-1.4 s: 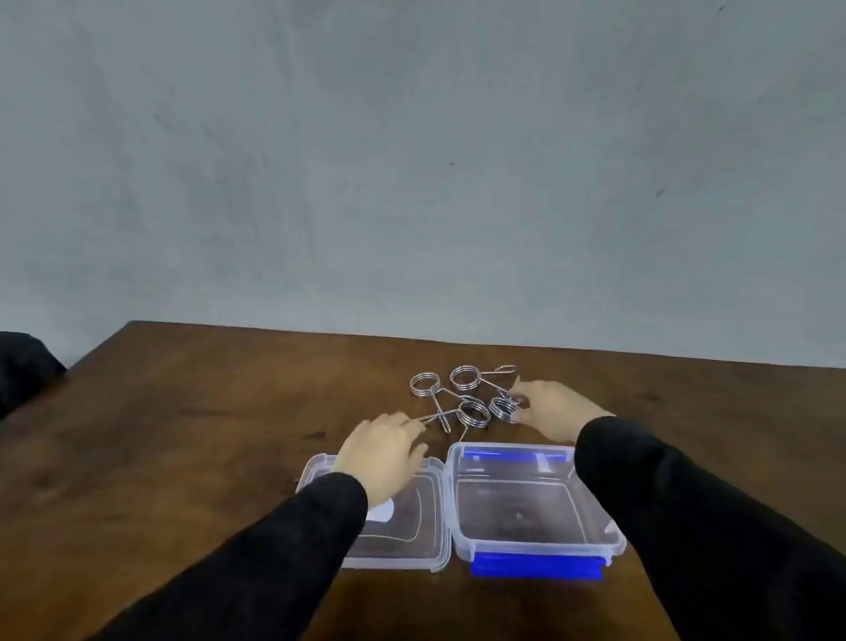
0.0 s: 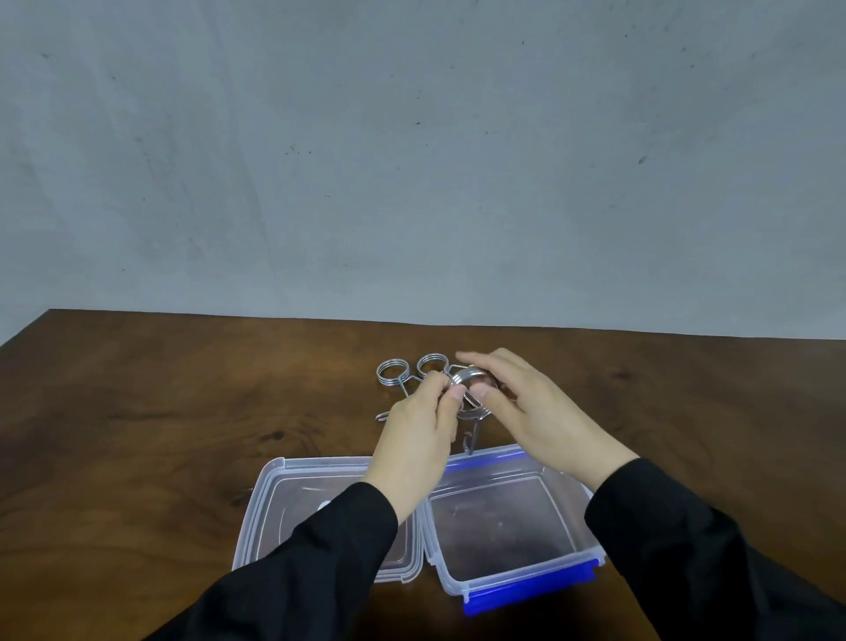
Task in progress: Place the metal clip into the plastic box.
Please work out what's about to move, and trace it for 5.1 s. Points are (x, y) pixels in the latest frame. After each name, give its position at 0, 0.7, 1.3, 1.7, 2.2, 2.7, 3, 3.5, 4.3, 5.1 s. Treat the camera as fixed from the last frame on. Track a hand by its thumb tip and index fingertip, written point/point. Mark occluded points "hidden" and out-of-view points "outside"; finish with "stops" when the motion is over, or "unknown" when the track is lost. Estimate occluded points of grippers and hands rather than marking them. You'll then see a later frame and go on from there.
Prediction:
metal spring clip: (472, 399) (488, 513) (473, 516) stops
metal spring clip: (435, 411) (435, 411) (435, 411) (432, 413) (461, 385) (510, 510) (518, 512) stops
metal spring clip: (443, 366) (443, 366) (443, 366) (443, 366) (443, 366) (443, 366) (443, 366) (443, 366) (478, 424) (480, 508)
left hand: (458, 385)/(460, 402) (436, 474)/(427, 455) (345, 463)/(350, 445) (354, 475)/(353, 446) (353, 478)/(351, 454) stops
right hand: (473, 389)/(457, 353) (496, 529)/(498, 517) (453, 426)/(452, 421) (447, 423)/(422, 398) (474, 401)/(472, 386) (514, 528)/(511, 503) (487, 453)/(503, 456) (467, 400)/(468, 352) (514, 450)/(486, 410) (433, 414)/(438, 392)

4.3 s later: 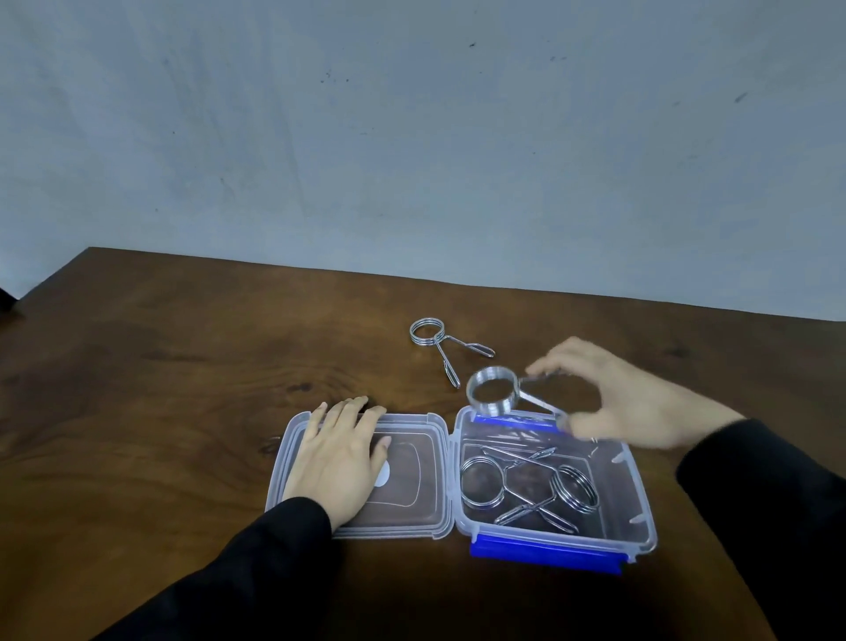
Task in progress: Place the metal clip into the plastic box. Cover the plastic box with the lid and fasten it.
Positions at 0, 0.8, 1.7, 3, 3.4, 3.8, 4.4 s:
metal spring clip: (517, 393) (511, 479) (511, 479) (511, 479) (511, 479) (511, 479) hidden
metal spring clip: (440, 341) (440, 341) (469, 308) (551, 474) (565, 473) (565, 473) hidden
clear plastic lid: (365, 473) (365, 473) (365, 473) (363, 473) (355, 452) (461, 377) (573, 451)
left hand: (381, 432)/(379, 412) (382, 433)/(379, 412) (382, 433)/(378, 410) (406, 542)/(393, 539) (374, 523)/(393, 523) (395, 410)/(427, 405) (499, 424)/(496, 415)
right hand: (556, 424)/(528, 378) (468, 378)/(474, 355) (476, 305)/(489, 315) (555, 478)/(557, 493) (561, 477)/(563, 495) (588, 465)/(578, 451) (653, 450)/(645, 427)

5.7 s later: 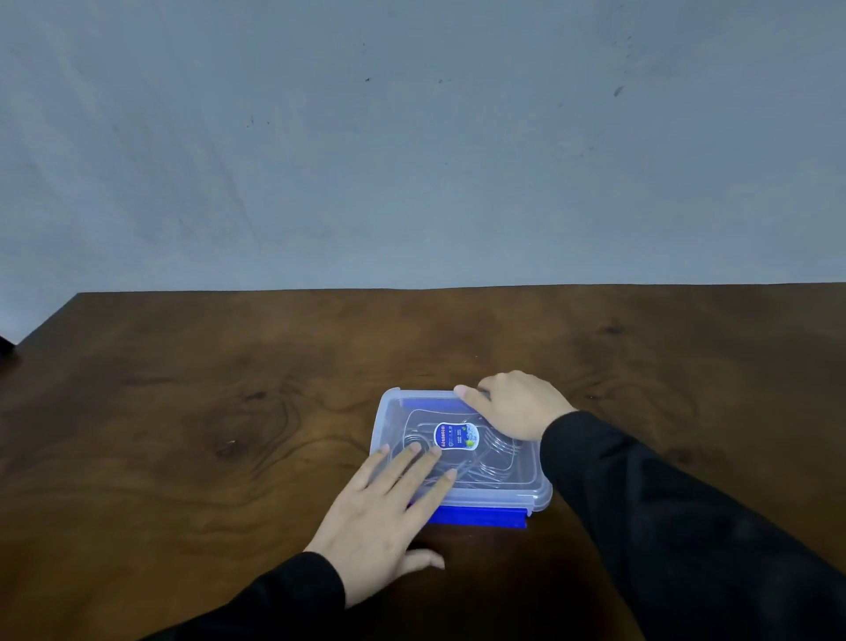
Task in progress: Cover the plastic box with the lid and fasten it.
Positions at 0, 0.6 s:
left hand: (443, 556)/(444, 472) (445, 510)/(440, 462)
right hand: (459, 387)/(491, 418) (449, 390)/(466, 393)

